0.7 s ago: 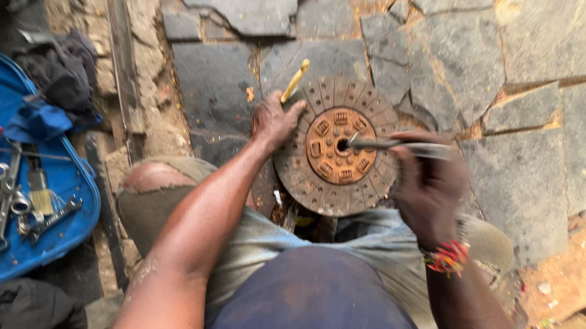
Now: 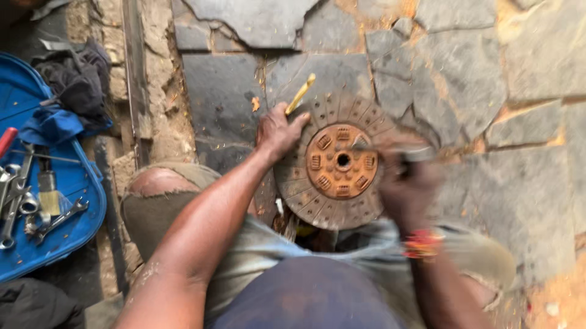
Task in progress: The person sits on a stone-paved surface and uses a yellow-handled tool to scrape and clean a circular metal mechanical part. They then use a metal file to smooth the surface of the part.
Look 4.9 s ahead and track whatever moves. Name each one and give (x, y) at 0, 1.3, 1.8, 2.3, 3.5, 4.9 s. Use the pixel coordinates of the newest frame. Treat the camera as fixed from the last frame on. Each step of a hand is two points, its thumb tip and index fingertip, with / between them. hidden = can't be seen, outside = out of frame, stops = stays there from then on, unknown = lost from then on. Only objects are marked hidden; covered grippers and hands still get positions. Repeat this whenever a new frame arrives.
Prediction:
metal rod tool with flared end: (394, 151) (484, 162) (465, 189) (466, 199) (500, 168) (480, 144)
yellow-handled tool: (300, 95) (292, 93) (289, 96) (288, 95) (291, 99) (293, 101)
right hand: (388, 145)/(391, 144) (454, 150)/(444, 153) (426, 165)/(420, 169) (412, 175)/(413, 171) (472, 173)/(457, 173) (443, 137)/(435, 137)

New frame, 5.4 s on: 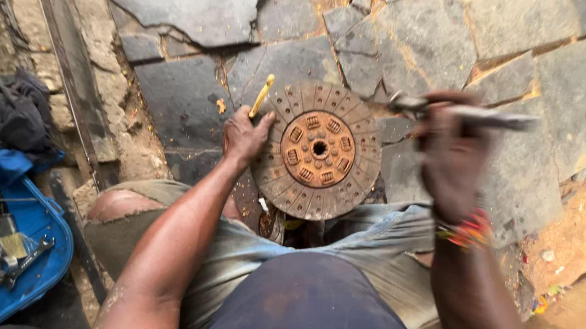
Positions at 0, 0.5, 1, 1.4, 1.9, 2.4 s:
metal rod tool with flared end: (462, 113) (429, 136) (412, 177) (427, 120) (438, 141) (400, 183)
left hand: (271, 115)/(257, 123) (272, 115)/(258, 122) (274, 106)/(260, 113) (278, 104)/(264, 108) (279, 112)/(267, 117) (280, 112)/(267, 118)
right hand: (438, 106)/(430, 103) (401, 147)/(396, 140) (384, 155)/(376, 149) (408, 115)/(402, 114) (407, 142)/(397, 135) (366, 157)/(354, 146)

